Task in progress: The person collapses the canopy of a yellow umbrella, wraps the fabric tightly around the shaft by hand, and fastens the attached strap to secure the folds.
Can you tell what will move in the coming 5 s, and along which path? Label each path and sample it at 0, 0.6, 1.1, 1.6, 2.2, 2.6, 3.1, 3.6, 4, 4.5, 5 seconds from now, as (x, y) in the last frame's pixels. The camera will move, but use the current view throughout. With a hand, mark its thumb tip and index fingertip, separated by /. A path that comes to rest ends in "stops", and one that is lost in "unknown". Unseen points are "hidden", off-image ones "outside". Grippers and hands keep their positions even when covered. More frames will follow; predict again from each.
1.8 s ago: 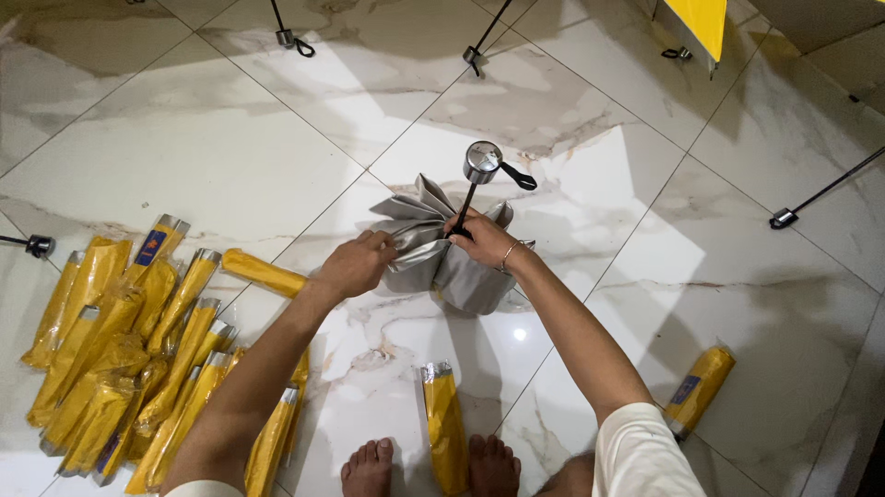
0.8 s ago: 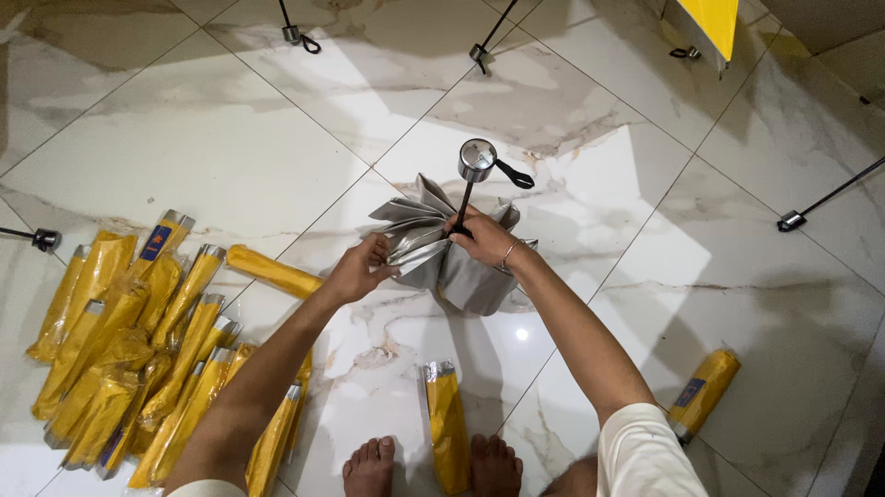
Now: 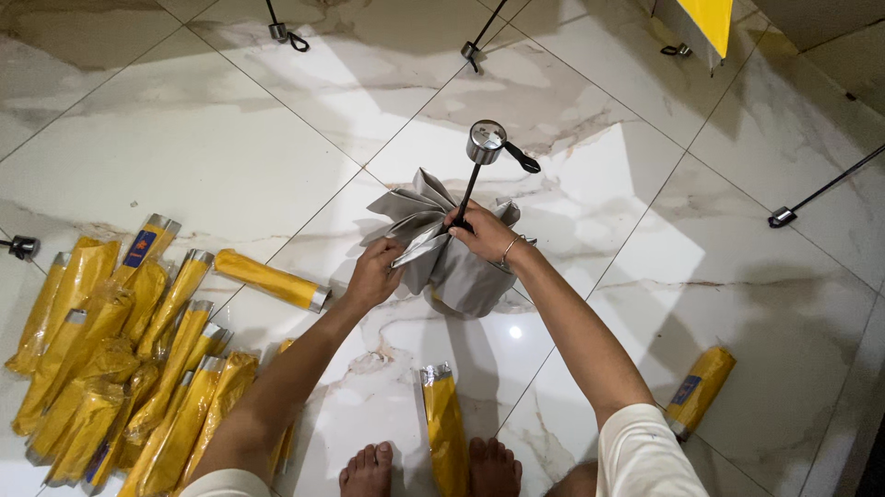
left hand: (405, 262)/(406, 252) (379, 244)/(384, 243) (385, 261)/(406, 243) (399, 260)/(396, 251) (401, 263)/(400, 258) (394, 249)/(394, 249) (402, 247)/(397, 256) (380, 253)/(383, 240) (380, 257)/(386, 255) (406, 271)/(412, 258) (425, 245)/(444, 222)
right hand: (451, 232)/(445, 224) (454, 226)/(449, 219) (449, 229)/(445, 222) (449, 231)/(444, 224) (455, 228)/(451, 215) (459, 225)/(460, 208) (448, 232)/(448, 213) (444, 232)/(441, 212) (452, 227)/(451, 208) (445, 228)/(443, 210) (441, 233)/(437, 219)

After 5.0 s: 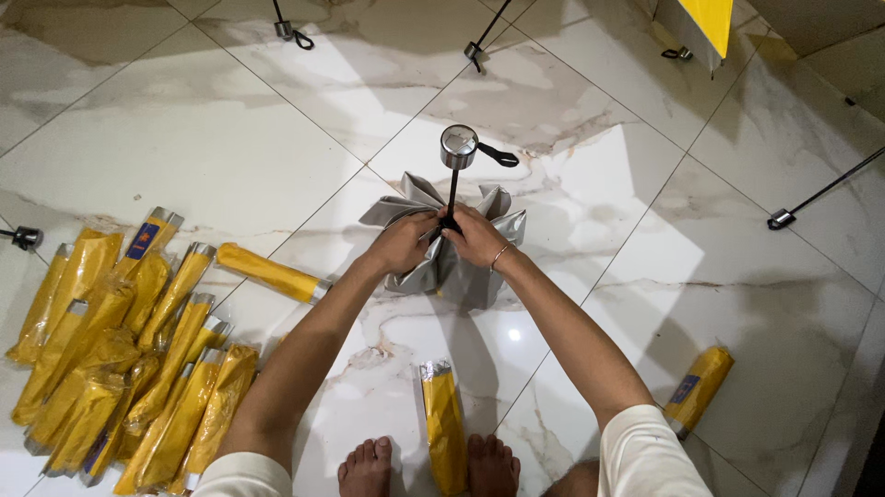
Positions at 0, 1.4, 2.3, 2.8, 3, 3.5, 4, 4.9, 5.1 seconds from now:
yellow and silver folding umbrella: (442, 240) (445, 237) (443, 186) (469, 244) (465, 275) (471, 314) (446, 303) (441, 280) (441, 285)
left hand: (427, 241)/(446, 219) (381, 254)/(386, 242) (437, 208)/(432, 176) (451, 251)/(460, 238) (443, 257)/(450, 233) (478, 303)/(458, 255) (429, 279)/(416, 249) (406, 266)/(419, 239) (407, 269)/(420, 242)
right hand: (443, 230)/(439, 215) (445, 220)/(446, 209) (478, 155)/(478, 142) (466, 228)/(447, 217) (452, 251)/(449, 249) (456, 278)/(429, 236) (543, 244)/(520, 244) (520, 163)/(511, 146) (512, 186)/(507, 177)

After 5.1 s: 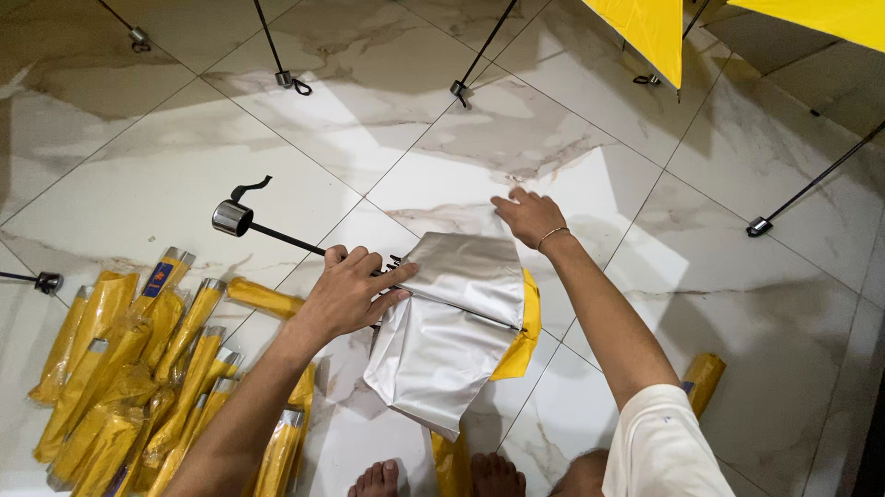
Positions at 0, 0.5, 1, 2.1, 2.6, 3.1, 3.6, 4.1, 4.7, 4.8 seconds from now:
yellow and silver folding umbrella: (437, 306) (435, 299) (433, 298) (440, 295) (441, 307) (446, 312) (439, 291) (436, 285) (434, 273) (435, 273)
left hand: (405, 293)/(416, 268) (412, 285)/(419, 259) (420, 287)/(425, 263) (441, 322)/(430, 267) (435, 334)/(429, 277) (430, 344)/(433, 276) (413, 326)/(415, 273) (398, 322)/(400, 271) (406, 302)/(388, 243) (412, 297)/(389, 236)
right hand: (499, 212)/(495, 203) (440, 325)/(441, 254) (464, 313)/(456, 290) (452, 298)/(454, 260) (475, 260)/(468, 254) (494, 239)/(496, 237) (530, 245)/(519, 217) (552, 216)/(481, 217) (507, 292)/(537, 210) (527, 260)/(528, 223)

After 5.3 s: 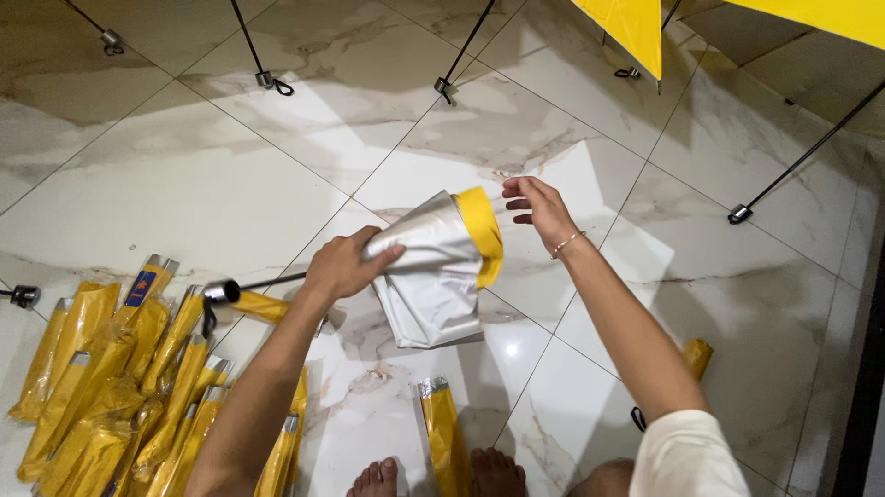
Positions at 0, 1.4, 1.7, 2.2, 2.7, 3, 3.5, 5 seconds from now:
yellow and silver folding umbrella: (422, 262) (443, 284) (442, 299) (439, 317) (411, 233) (409, 246) (419, 259) (451, 285)
left hand: (402, 250)/(381, 238) (423, 305)/(418, 252) (420, 318)/(417, 263) (418, 325)/(409, 257) (356, 220)/(364, 251) (373, 235)/(376, 257) (385, 261)/(398, 290) (444, 310)/(400, 301)
right hand: (524, 179)/(507, 184) (471, 248)/(459, 235) (489, 231)/(495, 237) (462, 250)/(466, 259) (451, 275)/(448, 280) (438, 270)/(445, 272) (452, 245)/(445, 254) (478, 258)/(460, 224)

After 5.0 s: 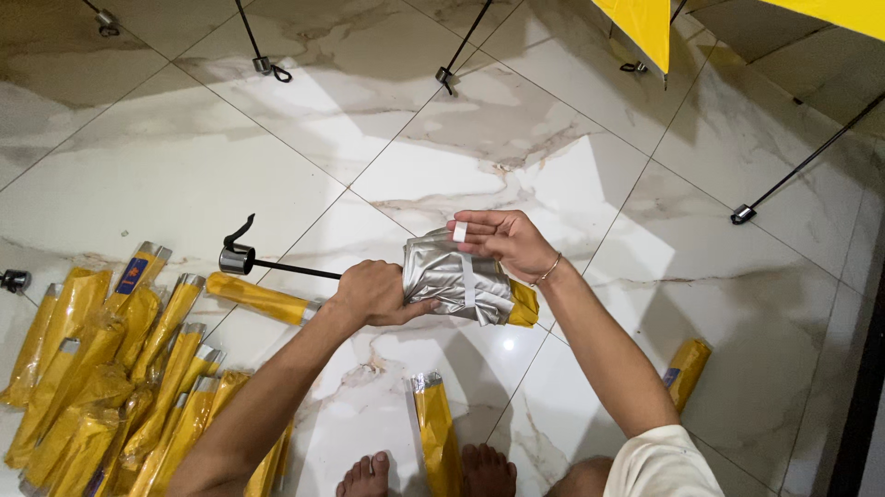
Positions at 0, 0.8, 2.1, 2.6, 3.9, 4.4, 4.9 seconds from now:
yellow and silver folding umbrella: (445, 280) (444, 302) (430, 181) (412, 185) (428, 194) (428, 203) (416, 204)
left hand: (436, 305)/(393, 295) (435, 328)/(395, 298) (420, 204)/(400, 166) (404, 205)/(376, 178) (402, 218)/(414, 199) (402, 233)/(417, 208) (414, 185)/(419, 187)
right hand: (473, 253)/(456, 218) (449, 260)/(447, 264) (451, 201)/(440, 194) (431, 201)/(424, 205) (440, 178)/(440, 192) (436, 181)/(435, 196) (415, 188)/(416, 198)

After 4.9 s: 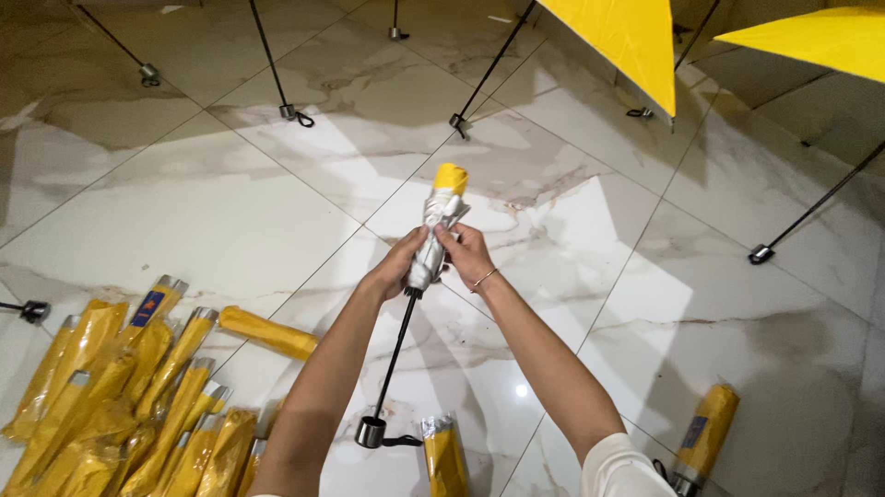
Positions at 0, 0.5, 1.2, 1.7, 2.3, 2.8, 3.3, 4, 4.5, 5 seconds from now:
yellow and silver folding umbrella: (434, 242) (434, 228) (438, 223) (436, 222) (439, 219) (439, 208) (416, 222) (378, 222) (379, 216) (370, 215)
left hand: (434, 222)/(438, 225) (431, 227)/(434, 227) (440, 226)/(432, 215) (436, 222)/(436, 215) (441, 223)/(434, 208) (435, 214)/(430, 203) (445, 206)/(434, 198) (299, 188)/(332, 177) (360, 171)/(356, 179) (321, 179)/(366, 179)
right hand: (434, 225)/(435, 236) (452, 232)/(449, 243) (449, 236)/(451, 238) (458, 226)/(456, 232) (449, 231)/(453, 239) (445, 231)/(456, 208) (435, 238)/(433, 219) (466, 311)/(453, 325) (453, 308)/(440, 318) (448, 308)/(435, 322)

